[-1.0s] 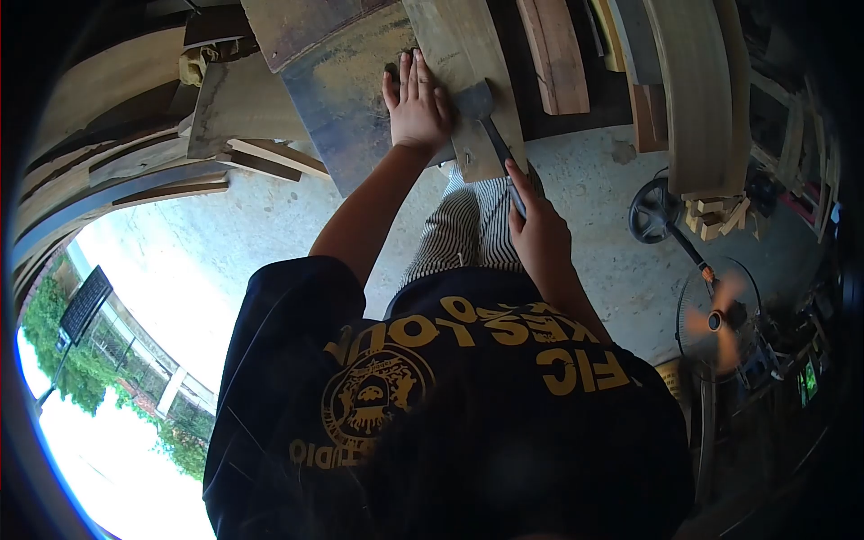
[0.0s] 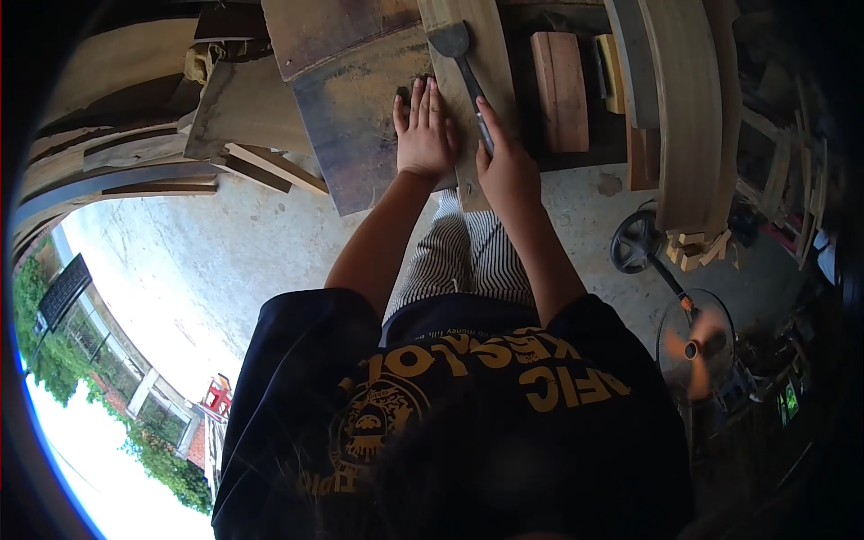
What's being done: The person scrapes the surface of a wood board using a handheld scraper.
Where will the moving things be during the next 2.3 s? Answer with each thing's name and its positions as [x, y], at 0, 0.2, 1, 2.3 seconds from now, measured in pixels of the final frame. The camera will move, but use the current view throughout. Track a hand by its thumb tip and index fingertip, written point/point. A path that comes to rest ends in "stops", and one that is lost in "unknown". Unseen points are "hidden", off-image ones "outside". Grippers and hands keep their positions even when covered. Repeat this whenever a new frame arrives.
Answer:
dark metal hand scraper: [471, 88] [484, 145] [578, 138] [664, 227]
long pale wooden board: [479, 57] [479, 57] [479, 57] outside
left hand: [448, 121]/[431, 82] [449, 123]/[431, 85] [452, 122]/[435, 85] [468, 34]/[440, 11]
right hand: [484, 149]/[486, 104] [493, 213]/[496, 165] [580, 200]/[601, 168] [620, 276]/[638, 259]

